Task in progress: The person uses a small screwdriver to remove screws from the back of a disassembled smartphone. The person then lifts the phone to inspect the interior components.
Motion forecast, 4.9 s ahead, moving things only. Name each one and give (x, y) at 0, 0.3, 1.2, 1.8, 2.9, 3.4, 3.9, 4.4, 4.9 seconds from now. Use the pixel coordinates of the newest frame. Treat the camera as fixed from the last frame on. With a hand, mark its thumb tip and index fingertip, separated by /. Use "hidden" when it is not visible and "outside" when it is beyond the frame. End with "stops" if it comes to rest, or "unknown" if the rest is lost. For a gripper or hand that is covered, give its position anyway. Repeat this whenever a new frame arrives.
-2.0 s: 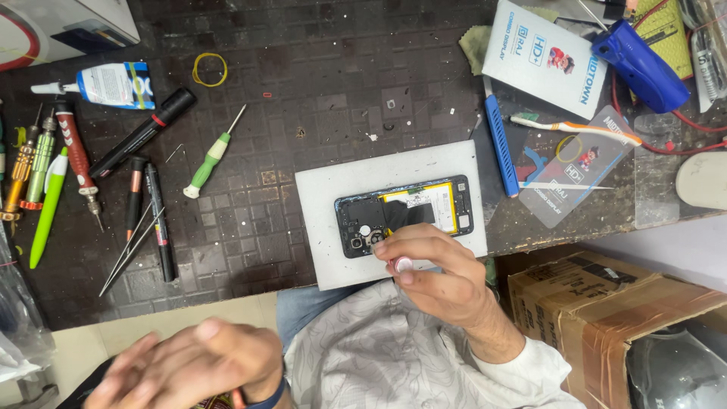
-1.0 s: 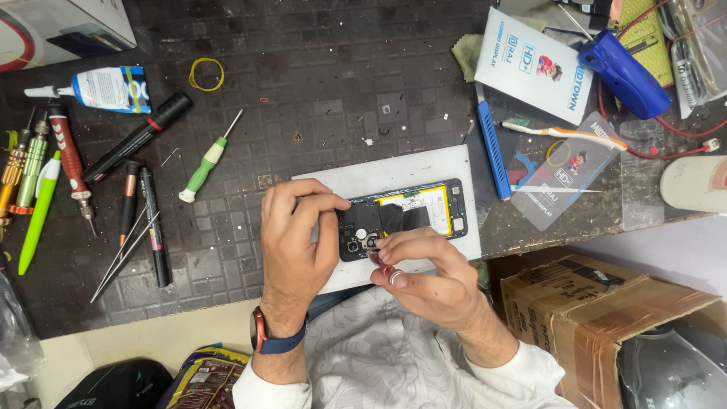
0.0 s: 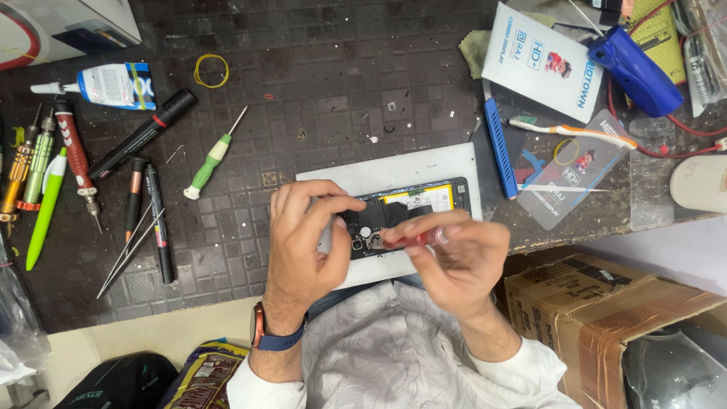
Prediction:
pink-red metal precision screwdriver: (413, 239) (444, 210) (408, 248) (398, 273) (383, 284) (387, 280) (384, 278) (386, 272) (391, 273)
left hand: (338, 223)/(355, 204) (372, 239)/(367, 217) (322, 179)/(315, 174) (322, 173)/(317, 163) (327, 174)/(324, 164) stops
right hand: (413, 242)/(451, 224) (446, 212)/(494, 197) (398, 257)/(444, 244) (380, 283)/(410, 279) (364, 288)/(384, 293) (374, 276)/(395, 283) (377, 278)/(397, 289) (369, 279)/(394, 278) (386, 272)/(402, 272)

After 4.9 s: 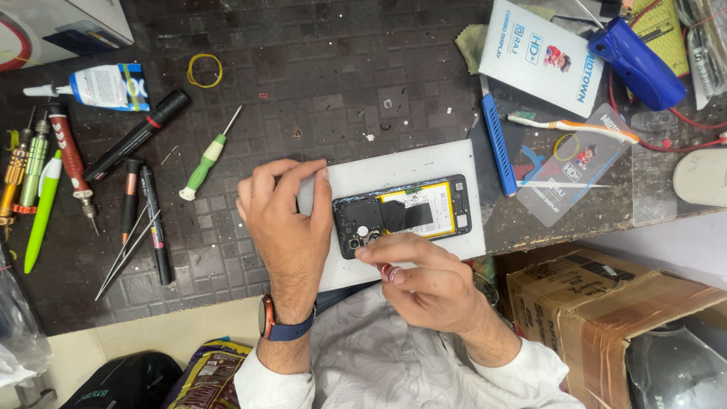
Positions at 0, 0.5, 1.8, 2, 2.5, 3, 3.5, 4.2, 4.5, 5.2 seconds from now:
pink-red metal precision screwdriver: (387, 272) (383, 274) (395, 229) (394, 227) (380, 236) (345, 266) (363, 250) (360, 241) (360, 243) (363, 246)
left hand: (324, 174)/(320, 166) (324, 175)/(321, 166) (293, 223)/(316, 202) (283, 220)/(300, 201) (283, 221)/(301, 203) (284, 220)/(302, 202) (286, 221)/(304, 200) (285, 209)/(303, 198) stops
right hand: (383, 271)/(398, 271) (365, 273)/(383, 279) (387, 239)/(431, 219) (384, 238)/(426, 219) (368, 250)/(389, 231) (344, 269)/(343, 275) (363, 254)/(376, 253) (355, 249)/(364, 241) stops

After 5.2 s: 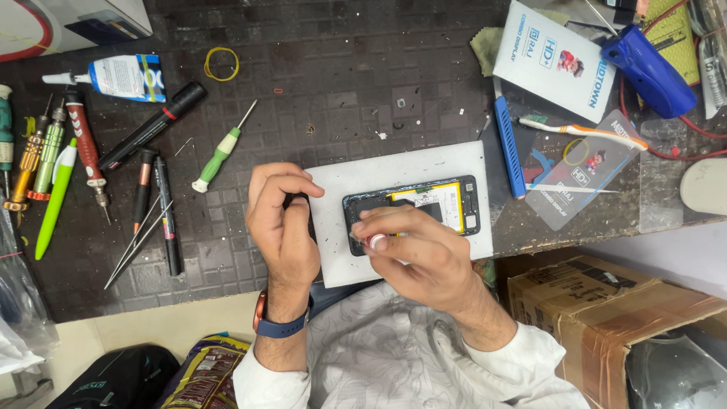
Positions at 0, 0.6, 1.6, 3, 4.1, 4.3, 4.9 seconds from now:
pink-red metal precision screwdriver: (374, 241) (373, 239) (375, 238) (387, 238) (361, 271) (363, 269) (364, 275)
right hand: (366, 242)/(377, 235) (360, 246)/(386, 239) (361, 250)/(389, 240) (380, 248)/(399, 229) (356, 273)/(363, 271) (352, 278)/(361, 275) (347, 283)/(361, 282)

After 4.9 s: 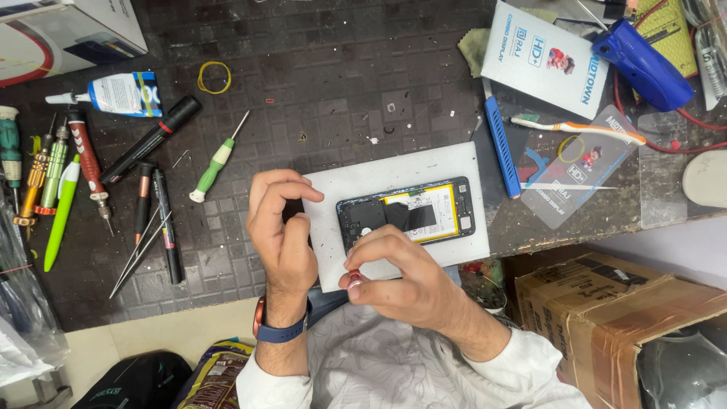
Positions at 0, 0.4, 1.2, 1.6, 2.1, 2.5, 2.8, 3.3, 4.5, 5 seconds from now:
pink-red metal precision screwdriver: (354, 278) (353, 277) (360, 271) (356, 272) (363, 263) (365, 265) (362, 267) stops
right hand: (340, 287)/(349, 286) (349, 293)/(355, 293) (356, 288)/(361, 288) (351, 281)/(361, 279) (358, 266)/(370, 262) (357, 269)/(372, 267) (355, 268)/(366, 267) (359, 270)/(375, 269) (353, 272)/(368, 275) (351, 268)/(360, 268)

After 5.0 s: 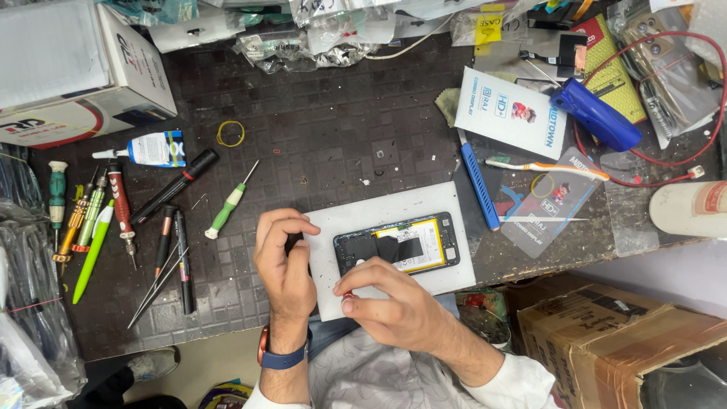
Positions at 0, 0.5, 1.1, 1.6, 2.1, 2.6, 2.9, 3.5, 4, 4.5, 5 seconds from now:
pink-red metal precision screwdriver: (348, 298) (350, 294) (351, 294) (427, 225) (409, 229) (399, 233) (398, 238) (387, 233) (396, 219) (395, 223) (386, 234)
left hand: (299, 246)/(314, 232) (300, 248)/(314, 232) (302, 246)/(316, 232) (337, 255)/(340, 236) (339, 244)/(348, 231) stops
right hand: (343, 301)/(347, 298) (349, 306)/(359, 303) (351, 304)/(353, 298) (416, 232)/(464, 202) (404, 235)/(443, 212) (389, 240)/(420, 224) (391, 241)/(415, 230) (375, 244)/(392, 226) (395, 224)/(417, 200) (396, 230)/(417, 210) (377, 246)/(394, 228)

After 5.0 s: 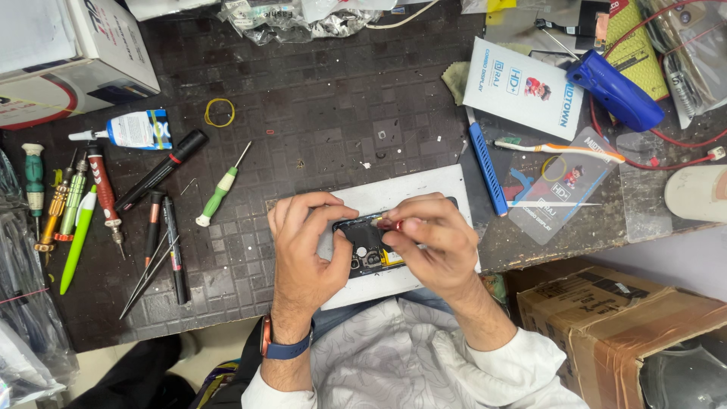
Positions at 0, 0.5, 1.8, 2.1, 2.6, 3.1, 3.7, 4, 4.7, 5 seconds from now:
pink-red metal precision screwdriver: (394, 225) (384, 246) (379, 279) (370, 257) (372, 234) (372, 226) (378, 220) (382, 216) (369, 225) (368, 225)
left hand: (339, 236)/(351, 216) (343, 247)/(353, 230) (338, 293)/(345, 275) (324, 275)/(333, 256) (315, 246)/(328, 223) (313, 243)/(329, 217) (341, 238)/(335, 219) (343, 231)/(338, 225) (294, 194)/(288, 183) (292, 195)/(288, 175)
right hand: (384, 236)/(405, 220) (382, 253)/(390, 250) (374, 282)/(388, 272) (367, 262)/(380, 246) (363, 238)/(382, 231) (368, 232)/(388, 220) (381, 220)/(408, 206) (385, 216)/(417, 201) (365, 230)/(392, 216) (365, 231)/(392, 218)

